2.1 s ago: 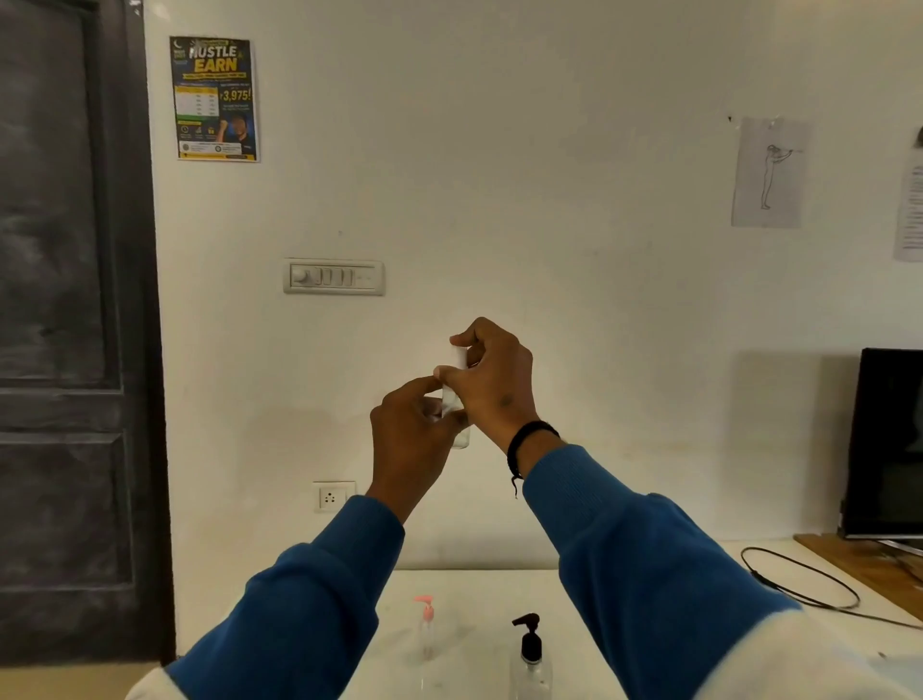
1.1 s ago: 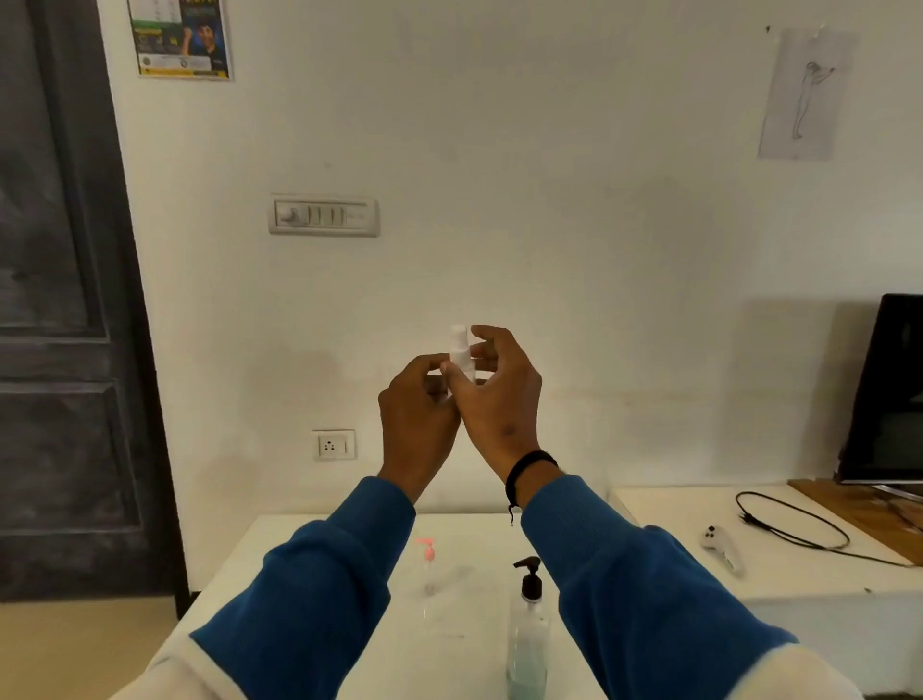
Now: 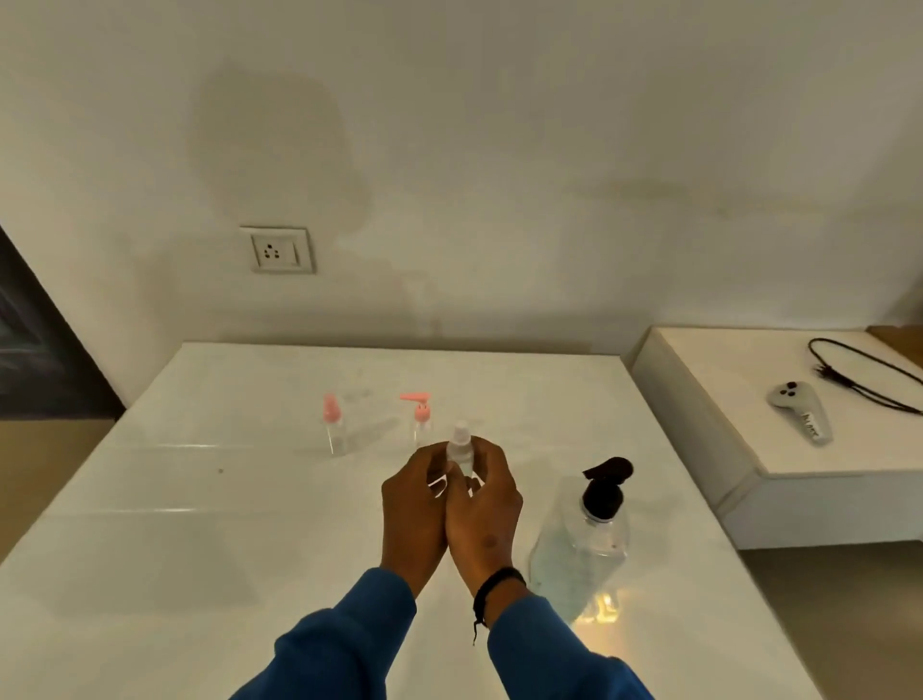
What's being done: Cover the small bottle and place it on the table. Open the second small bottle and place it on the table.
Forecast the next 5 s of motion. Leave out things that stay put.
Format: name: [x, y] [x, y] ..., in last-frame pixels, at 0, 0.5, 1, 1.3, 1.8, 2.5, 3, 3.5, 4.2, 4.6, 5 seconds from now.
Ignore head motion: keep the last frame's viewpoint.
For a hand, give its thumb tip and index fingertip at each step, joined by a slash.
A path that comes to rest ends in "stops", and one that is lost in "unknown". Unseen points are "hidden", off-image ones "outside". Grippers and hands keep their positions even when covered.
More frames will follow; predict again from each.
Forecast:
small clear spray bottle with white cap: [460, 459] [483, 440] stops
small clear pump bottle body: [420, 433] [420, 433] [420, 433] [420, 433] [424, 431] [401, 396] outside hidden hidden hidden hidden
pink pump cap with tube: [421, 410] [421, 410] [421, 410] [421, 410] [421, 409] [400, 353] outside hidden hidden hidden hidden
left hand: [454, 472]/[460, 450] [474, 450]/[481, 452] [477, 447]/[472, 437] [442, 460]/[436, 462] [411, 432]/[409, 413] [402, 399]/[412, 392] outside unknown
right hand: [453, 464]/[459, 439] [483, 443]/[492, 426] [487, 444]/[508, 419] [458, 455]/[463, 450] [415, 427]/[436, 403] [399, 375]/[408, 357] unknown

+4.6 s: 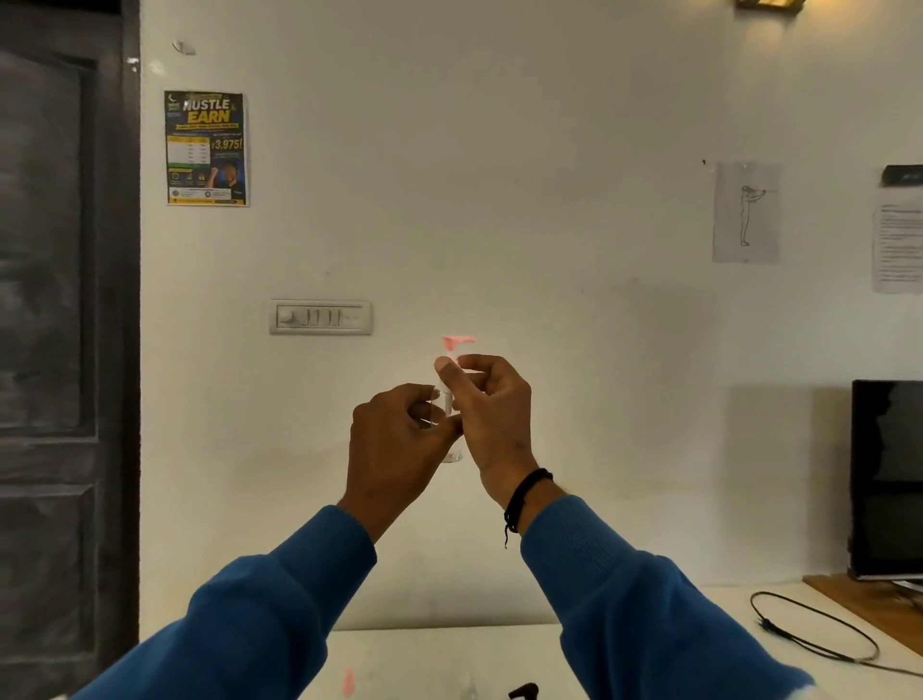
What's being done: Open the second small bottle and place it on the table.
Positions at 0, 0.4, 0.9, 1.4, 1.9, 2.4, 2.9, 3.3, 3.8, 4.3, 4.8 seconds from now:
small clear pump bottle body: [450, 423] [447, 419] [449, 420] [441, 426] [438, 420] [435, 423] [432, 428] [432, 427] [431, 432] stops
pink pump cap with tube: [454, 352] [445, 359] [448, 361] [452, 351] [457, 358] [458, 359] [450, 366] [453, 362] [448, 366] [455, 374] [451, 380]
left hand: [465, 402]/[437, 385] [463, 403]/[435, 384] [463, 405]/[436, 386] [457, 412]/[435, 392] [458, 410]/[444, 388] [455, 415]/[437, 395] [457, 422]/[442, 410] [456, 420]/[443, 405] [452, 424]/[441, 418] [454, 431]/[441, 430] [458, 425]/[445, 423]
right hand: [442, 359]/[454, 364] [452, 358]/[442, 369] [455, 357]/[445, 368] [441, 355]/[453, 358] [445, 356]/[459, 362] [438, 362]/[456, 364] [440, 374]/[452, 373] [439, 362]/[446, 362] [440, 372]/[450, 370] [436, 374]/[446, 382] [423, 374]/[449, 376]

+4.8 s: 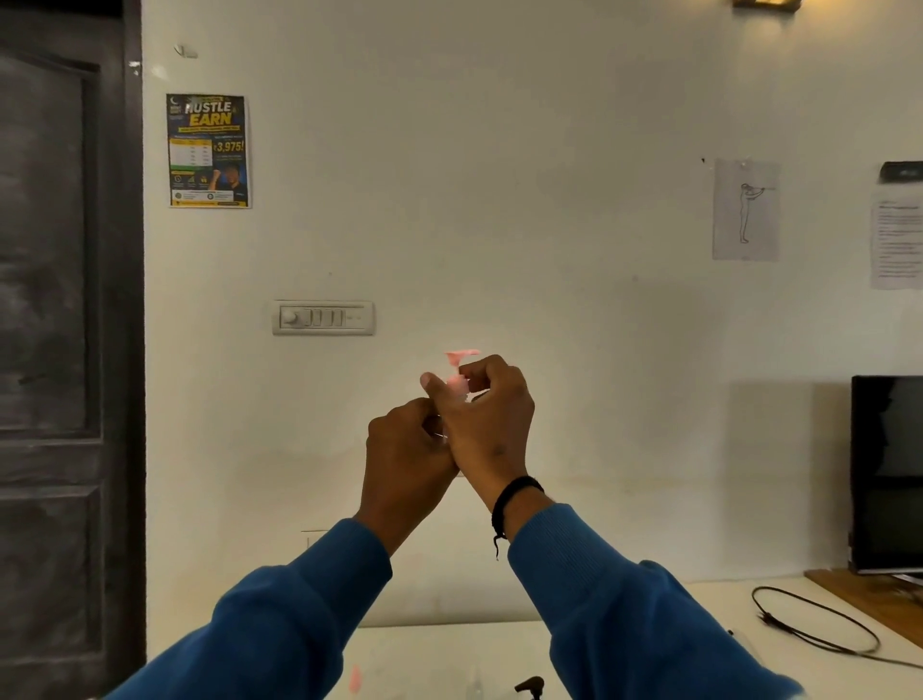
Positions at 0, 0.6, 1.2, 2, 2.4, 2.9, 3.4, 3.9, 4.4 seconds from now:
small clear pump bottle body: [440, 436] [439, 435] [433, 436] [441, 440] [438, 438] [436, 428] [426, 422] [403, 579] outside
pink pump cap with tube: [457, 378] [450, 377] [444, 371] [447, 377] [434, 359] [448, 310] [523, 298] [472, 547] outside
left hand: [465, 422]/[452, 421] [458, 426]/[446, 416] [452, 430]/[441, 424] [460, 424]/[438, 409] [462, 419]/[428, 404] [457, 421]/[424, 399] [444, 427]/[417, 398] [418, 593]/[409, 559] outside
right hand: [430, 373]/[455, 374] [432, 379]/[447, 372] [441, 378]/[441, 376] [428, 384]/[444, 375] [431, 379]/[460, 327] [434, 333]/[441, 315] [506, 306]/[520, 294] [467, 547]/[469, 538] outside

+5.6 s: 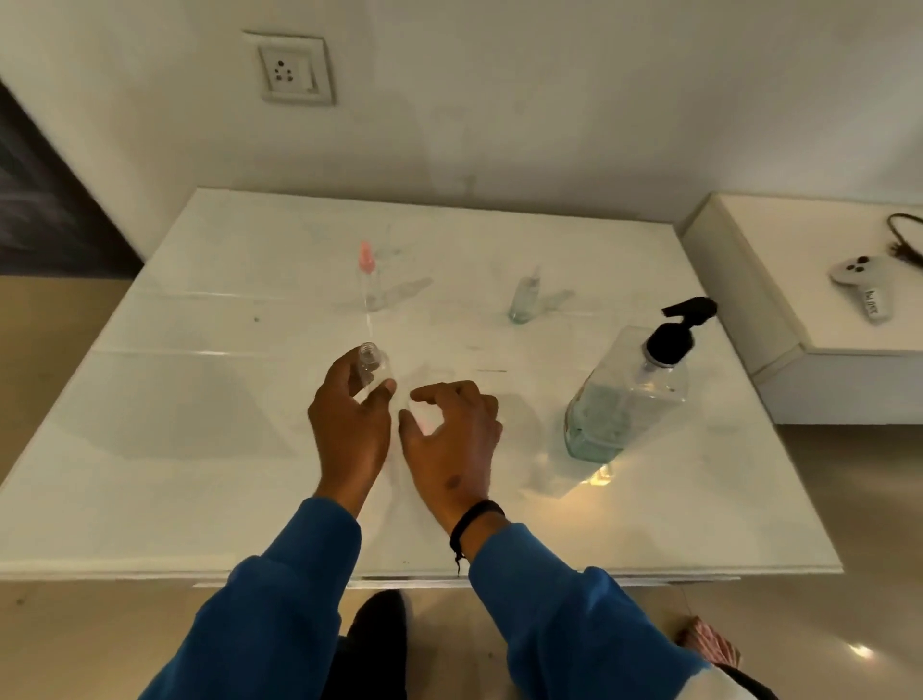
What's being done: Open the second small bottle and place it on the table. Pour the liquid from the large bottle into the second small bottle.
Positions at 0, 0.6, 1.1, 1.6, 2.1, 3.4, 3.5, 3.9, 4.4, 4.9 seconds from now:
small clear pump bottle body: [371, 368] [569, 305] [623, 330] [608, 336] [607, 336] [620, 327] [623, 329] [616, 334] [618, 333] [620, 327]
left hand: [389, 379]/[369, 349] [590, 326]/[568, 275] [633, 337]/[609, 297] [602, 332]/[603, 305] [601, 333]/[605, 306] [563, 353]/[575, 334] [567, 355]/[578, 337] [560, 350]/[577, 342] stops
right hand: [403, 410]/[411, 391] [709, 276]/[723, 265] [712, 299]/[714, 303] [709, 296]/[707, 308] [699, 295]/[697, 306] [710, 286]/[691, 315] [723, 286]/[696, 317] [723, 300]/[692, 334] [727, 292]/[696, 332] [727, 286]/[694, 321]

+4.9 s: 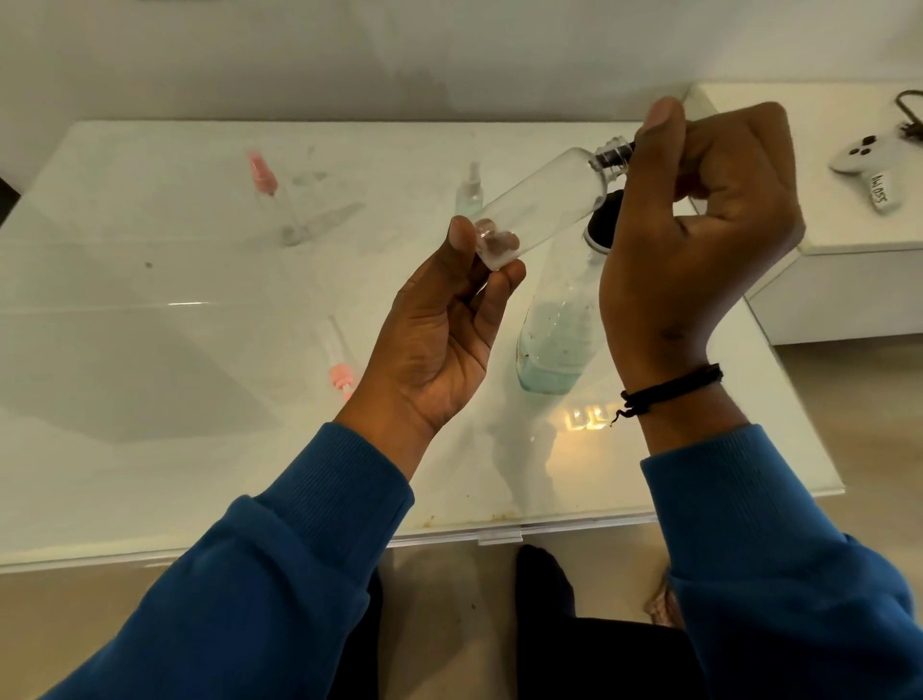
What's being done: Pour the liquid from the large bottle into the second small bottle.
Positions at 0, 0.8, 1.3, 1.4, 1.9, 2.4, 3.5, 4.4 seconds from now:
left hand: [463, 233]/[498, 231] [463, 240]/[496, 228] [467, 241]/[500, 233] [467, 240]/[498, 230] [469, 242]/[502, 234] [471, 241]/[503, 233] [471, 237]/[491, 226] [477, 247]/[498, 228]

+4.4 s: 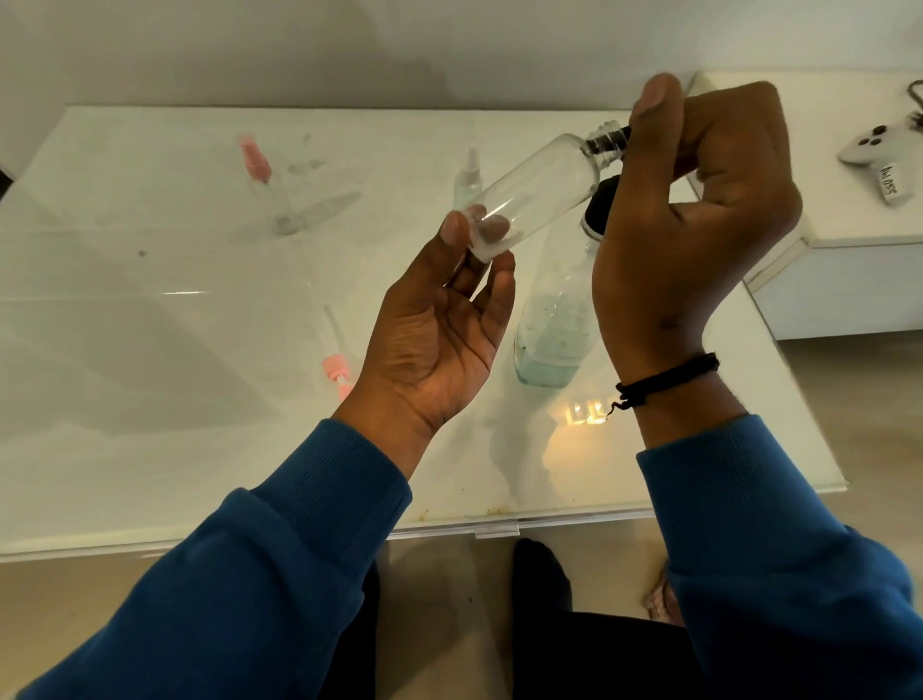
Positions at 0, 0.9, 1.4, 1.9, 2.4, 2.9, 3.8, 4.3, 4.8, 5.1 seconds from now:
left hand: [470, 232]/[495, 214] [459, 226]/[496, 224] [457, 217]/[497, 216] stops
right hand: [685, 96]/[640, 171] [680, 109]/[640, 180] [688, 88]/[647, 166] [683, 103]/[643, 177] [690, 86]/[647, 166] [686, 103]/[638, 177] [687, 95]/[642, 165] [677, 111]/[635, 170] [697, 81]/[652, 159] [691, 96]/[647, 174]

